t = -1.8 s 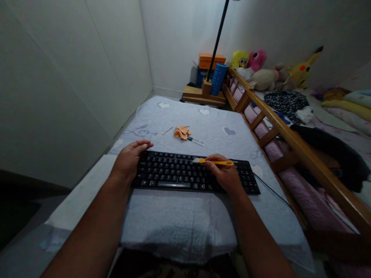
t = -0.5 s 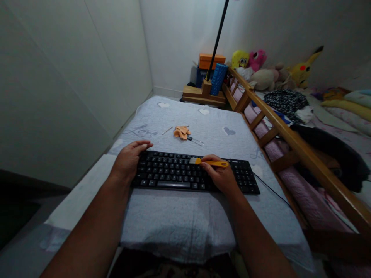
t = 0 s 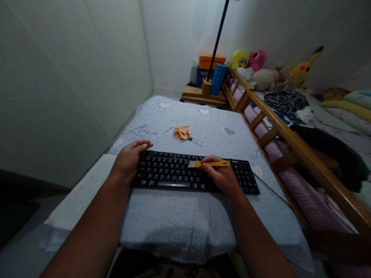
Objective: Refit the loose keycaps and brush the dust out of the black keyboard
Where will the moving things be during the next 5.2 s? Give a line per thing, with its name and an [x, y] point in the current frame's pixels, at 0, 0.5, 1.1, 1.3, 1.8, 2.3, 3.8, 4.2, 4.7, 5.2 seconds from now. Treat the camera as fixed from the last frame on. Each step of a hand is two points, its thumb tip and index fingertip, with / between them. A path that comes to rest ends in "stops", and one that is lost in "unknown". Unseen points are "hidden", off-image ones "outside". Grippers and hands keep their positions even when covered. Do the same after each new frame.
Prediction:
small orange-handled brush: [209, 164] [206, 166] [207, 165] [205, 165] [209, 163] [208, 167] [204, 170] [205, 174] [209, 168] [209, 167]
right hand: [203, 164]/[201, 165] [201, 167]/[196, 168] [202, 164]/[195, 164] [200, 166]/[193, 166] [204, 164]/[199, 165] [203, 167]/[197, 171] [198, 173]/[192, 175] [198, 176]/[193, 180] [203, 170]/[198, 174] [203, 169]/[199, 172]

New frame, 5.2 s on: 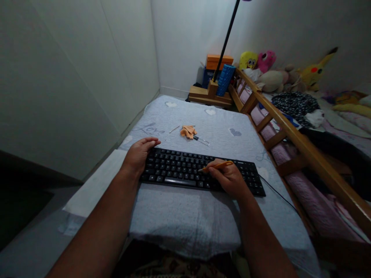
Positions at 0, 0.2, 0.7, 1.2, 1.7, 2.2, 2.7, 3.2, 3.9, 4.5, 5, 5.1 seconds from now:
small orange-handled brush: [216, 166] [218, 163] [215, 173] [215, 173] [215, 171] [217, 172] [214, 177] [221, 162] [220, 166] [220, 169] [223, 165] [222, 165]
right hand: [210, 168]/[205, 171] [212, 163]/[206, 165] [209, 177]/[207, 182] [209, 176]/[206, 181] [209, 174]/[206, 178] [210, 175]/[207, 179] [208, 181]/[206, 186] [214, 162]/[208, 163] [214, 167]/[210, 171] [212, 173]/[209, 176] [215, 167]/[211, 169] [214, 169]/[210, 170]

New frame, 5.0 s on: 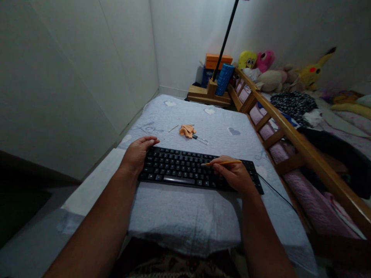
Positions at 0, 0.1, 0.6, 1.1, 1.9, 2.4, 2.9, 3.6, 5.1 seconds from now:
small orange-handled brush: [221, 163] [220, 164] [221, 168] [216, 174] [225, 158] [224, 161] [223, 172] [225, 177] [230, 162]
right hand: [214, 166]/[210, 167] [212, 167]/[209, 169] [213, 170]/[211, 173] [209, 178]/[207, 183] [217, 159]/[214, 160] [217, 161]/[212, 163] [216, 173]/[213, 178] [219, 179]/[216, 184] [223, 163]/[219, 164]

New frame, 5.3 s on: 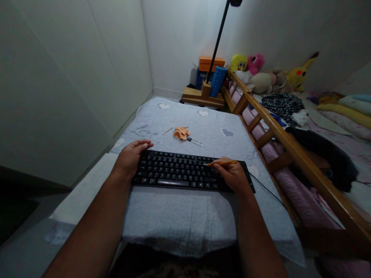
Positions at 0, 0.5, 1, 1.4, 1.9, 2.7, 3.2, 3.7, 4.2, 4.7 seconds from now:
small orange-handled brush: [221, 164] [223, 162] [226, 161] [227, 162] [227, 163] [223, 165] [225, 164] [223, 167] [221, 171] [225, 170]
right hand: [215, 164]/[211, 166] [217, 162]/[213, 165] [219, 162]/[215, 163] [220, 161]/[218, 162] [221, 161]/[219, 165] [216, 165]/[213, 169] [218, 165]/[215, 168] [215, 168]/[212, 172] [215, 172]/[214, 176] [219, 172]/[219, 177]

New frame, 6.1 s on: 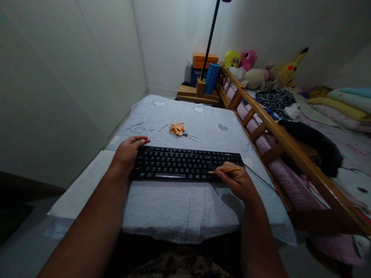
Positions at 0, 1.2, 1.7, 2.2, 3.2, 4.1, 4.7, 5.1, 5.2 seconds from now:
small orange-handled brush: [225, 171] [220, 172] [217, 172] [212, 171] [192, 157] [192, 155] [191, 153] stops
left hand: [148, 141]/[147, 139] [146, 140]/[145, 137] [146, 140]/[145, 138] [145, 140]/[145, 138] [144, 139]/[144, 137] [142, 136]/[142, 134] [141, 135]/[140, 133] [146, 136]/[147, 134] [148, 137]/[149, 135]
right hand: [218, 172]/[215, 177] [212, 172]/[208, 175] [210, 172]/[207, 175] [205, 171]/[202, 175] [187, 161]/[188, 167] [186, 156]/[185, 162] [186, 155]/[184, 160] [187, 152]/[188, 157] [186, 154]/[187, 156]

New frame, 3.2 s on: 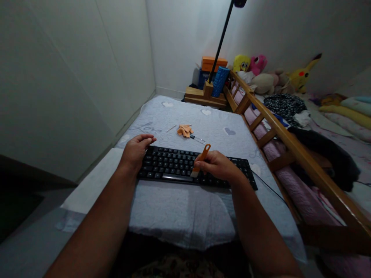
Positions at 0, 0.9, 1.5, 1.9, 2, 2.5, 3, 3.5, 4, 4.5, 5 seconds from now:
small orange-handled brush: [201, 161] [201, 158] [200, 157] [200, 154] [199, 155] [182, 157] [176, 154] [167, 145] [170, 150] [174, 151] [172, 146]
left hand: [154, 139]/[153, 138] [152, 136]/[152, 135] [151, 135]/[151, 133] [156, 137]/[157, 134] [159, 138]/[159, 136] [175, 157]/[179, 149] [178, 155]/[178, 156] [172, 144]/[170, 144] [178, 152]/[180, 152] [177, 152]/[179, 153] [177, 145]/[176, 146]
right hand: [195, 164]/[196, 170] [194, 159]/[193, 165] [195, 158]/[192, 163] [196, 155]/[196, 160] [195, 157]/[195, 159] [186, 165]/[183, 168] [185, 164]/[182, 167] [215, 151]/[213, 153] [224, 154]/[222, 155] stops

